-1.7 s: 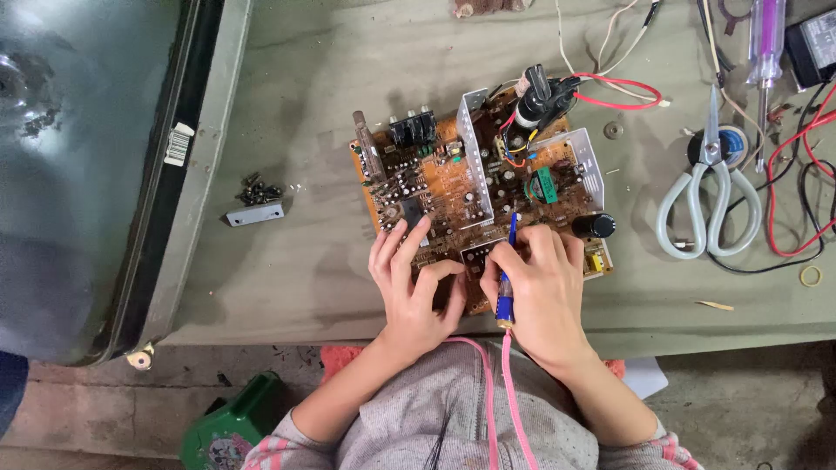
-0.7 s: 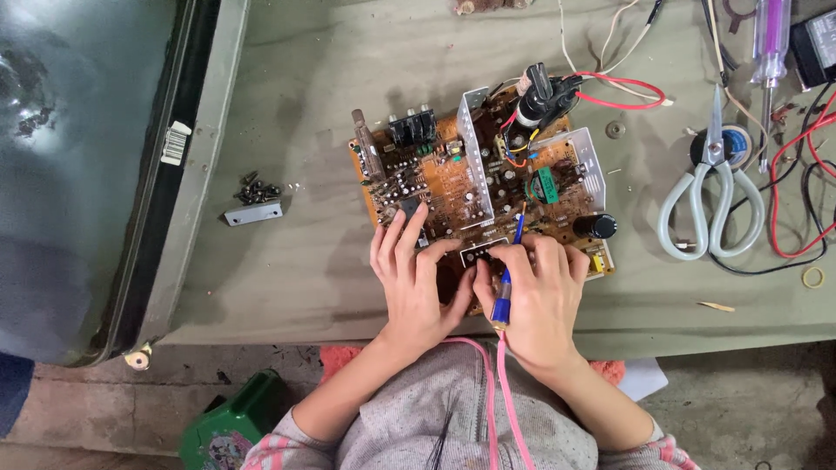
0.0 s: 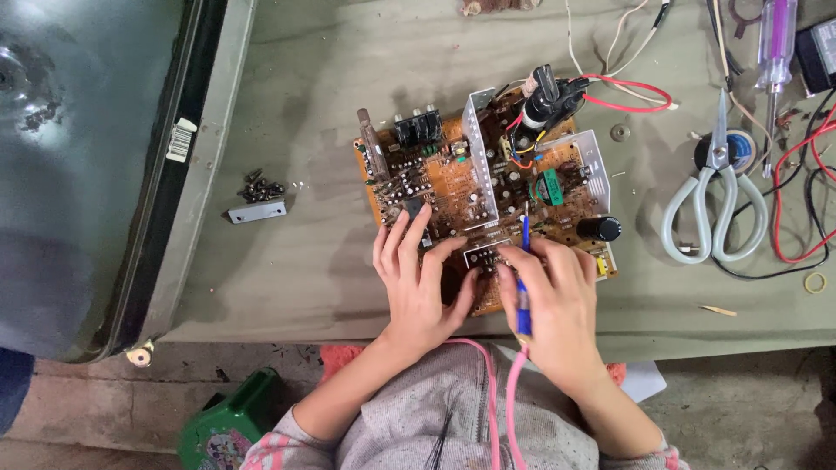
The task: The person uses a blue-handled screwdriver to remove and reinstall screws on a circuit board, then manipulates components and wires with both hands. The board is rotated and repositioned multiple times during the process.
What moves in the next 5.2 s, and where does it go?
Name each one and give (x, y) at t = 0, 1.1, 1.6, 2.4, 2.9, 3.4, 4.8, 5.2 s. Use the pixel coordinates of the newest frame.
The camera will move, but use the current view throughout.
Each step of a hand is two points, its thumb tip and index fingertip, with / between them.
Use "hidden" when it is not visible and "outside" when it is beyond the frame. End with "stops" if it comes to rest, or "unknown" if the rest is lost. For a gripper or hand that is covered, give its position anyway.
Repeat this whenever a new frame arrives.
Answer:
blue-handled screwdriver: (524, 279) (479, 341) (473, 331) (479, 328) stops
left hand: (475, 268)/(462, 242) (427, 264)/(419, 255) (442, 256)/(437, 253) (455, 254)/(447, 254) (452, 250)/(445, 255) (456, 251)/(446, 242) (456, 223)/(449, 223) (459, 227)/(451, 235)
right hand: (513, 266)/(502, 254) (455, 316)/(455, 310) (459, 303)/(448, 297) (463, 301)/(464, 303) (460, 303)/(467, 308) (463, 302)/(467, 310) (462, 301)/(469, 305) (463, 305)/(465, 302)

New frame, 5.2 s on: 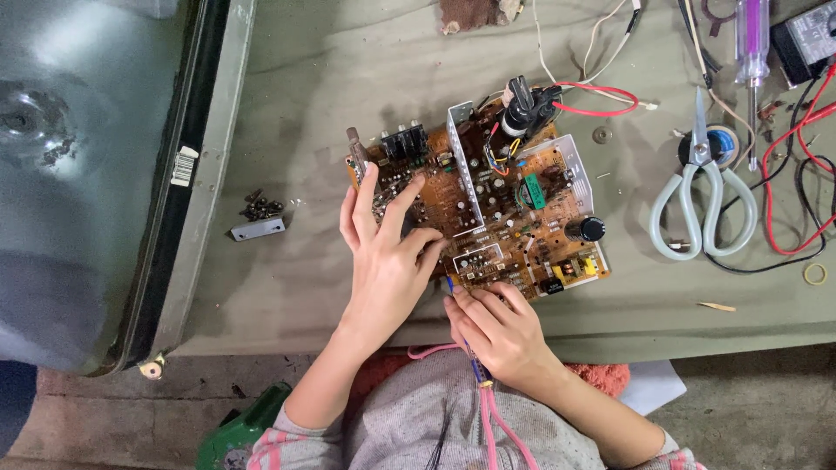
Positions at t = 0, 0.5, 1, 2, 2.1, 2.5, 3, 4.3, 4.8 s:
blue-handled screwdriver: (468, 334) (468, 334) (465, 338) (418, 271) (417, 272) (420, 272) (424, 270) stops
left hand: (442, 234)/(435, 242) (438, 233)/(433, 236) (382, 244)/(381, 242) (361, 248)/(353, 248) (361, 249)/(353, 250) (363, 249)/(355, 250) (355, 240)/(352, 241) (363, 241)/(357, 244) (363, 244)/(356, 247)
right hand: (450, 309)/(452, 306) (450, 308)/(452, 307) (453, 311)/(447, 308) (399, 255)/(382, 246) (395, 253)/(382, 245) (399, 252)/(384, 245) (401, 254)/(387, 247) stops

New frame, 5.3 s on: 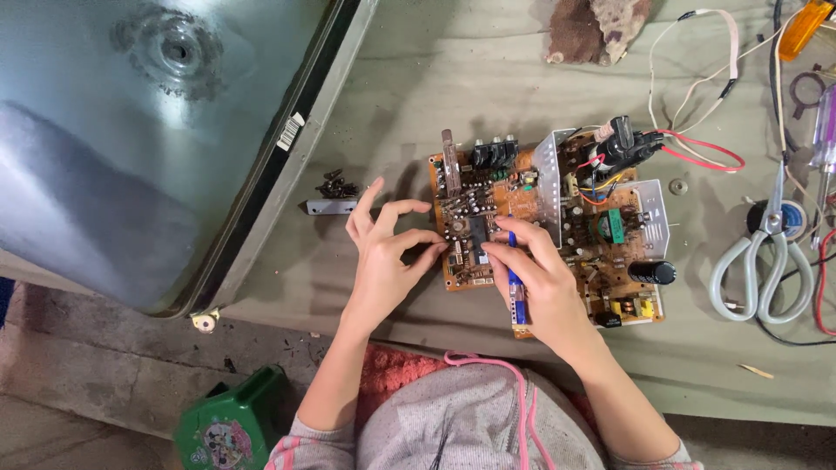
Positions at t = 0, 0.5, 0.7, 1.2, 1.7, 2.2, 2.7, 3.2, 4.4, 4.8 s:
left hand: (445, 245)/(438, 244) (457, 247)/(454, 234) (455, 247)/(454, 230) (451, 245)/(455, 227) (454, 243)/(456, 243) (464, 223)/(459, 229) (458, 234)/(456, 236) (458, 248)/(454, 255) (467, 248)/(458, 251) (447, 253)/(444, 255)

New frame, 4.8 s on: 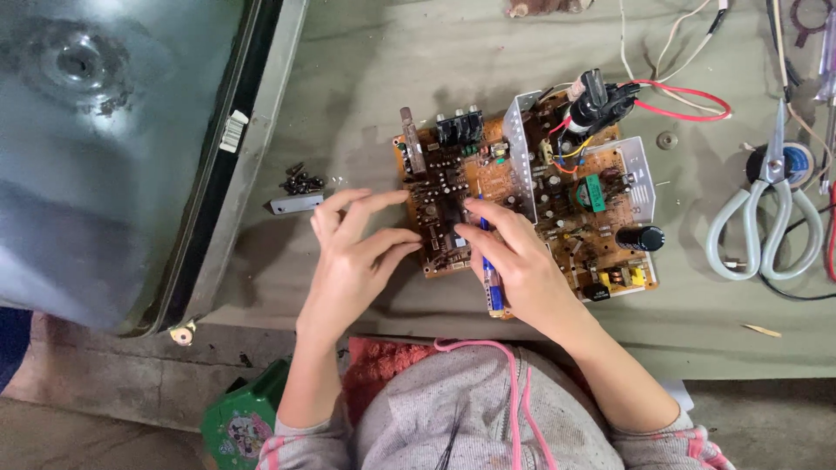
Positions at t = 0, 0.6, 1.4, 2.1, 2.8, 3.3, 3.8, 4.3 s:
blue-handled screwdriver: (490, 261) (706, 266) (686, 226) (673, 200) stops
left hand: (415, 239)/(412, 242) (421, 262)/(418, 256) (419, 263)/(416, 254) (395, 189)/(389, 187) (392, 188)/(391, 185) (361, 195)/(395, 188) (384, 203)/(429, 202) (383, 196)/(425, 185)
right hand: (476, 237)/(460, 229) (685, 229)/(685, 213) (678, 209)/(661, 185) (441, 201)/(422, 184) (468, 202)/(440, 184) (456, 216)/(452, 193) stops

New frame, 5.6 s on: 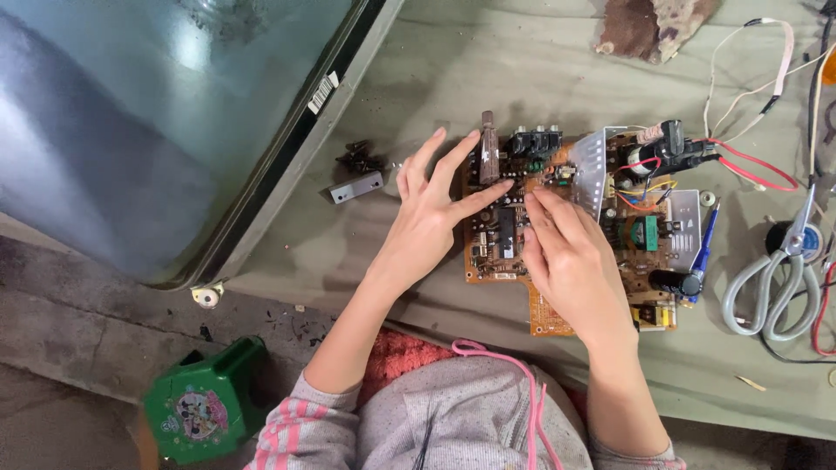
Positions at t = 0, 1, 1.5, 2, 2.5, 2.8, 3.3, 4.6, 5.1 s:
left hand: (459, 195)/(509, 187) (454, 199)/(506, 184) (450, 197)/(510, 181) (473, 199)/(477, 189) (478, 204)/(473, 201) (480, 205)/(475, 201) (483, 205)/(479, 202) (484, 204)/(480, 201) (472, 194)/(472, 186)
right hand: (529, 229)/(524, 197) (525, 210)/(517, 194) (517, 200)/(512, 195) (517, 201)/(512, 191) (499, 202)/(499, 202) (499, 202)/(497, 201) (501, 204)/(501, 201) (504, 207)/(507, 199) (507, 209)/(508, 190)

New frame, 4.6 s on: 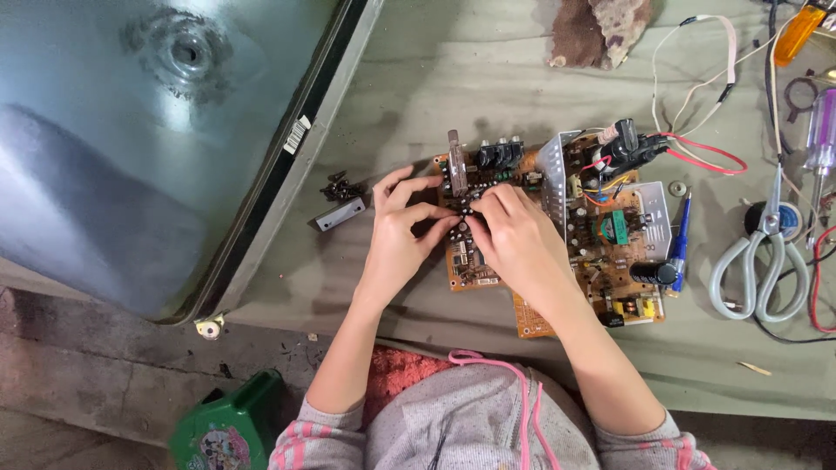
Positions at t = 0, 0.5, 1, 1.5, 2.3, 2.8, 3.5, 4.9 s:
brown circuit board: (551, 228) (551, 228) (551, 228) (551, 228) (551, 228) (555, 233) (547, 221) (530, 215)
left hand: (456, 218)/(452, 215) (444, 209)/(443, 202) (451, 211)/(448, 205) (459, 214)/(460, 206) (475, 222)/(487, 213) (569, 260)/(577, 251) (556, 241)/(564, 242) (502, 295)/(500, 295)
right hand: (474, 218)/(477, 211) (477, 220)/(477, 202) (494, 232)/(487, 214) (684, 286)/(696, 257) (707, 288)/(711, 263) (677, 279)/(697, 254) (635, 311)/(666, 292) (524, 311)/(530, 308)

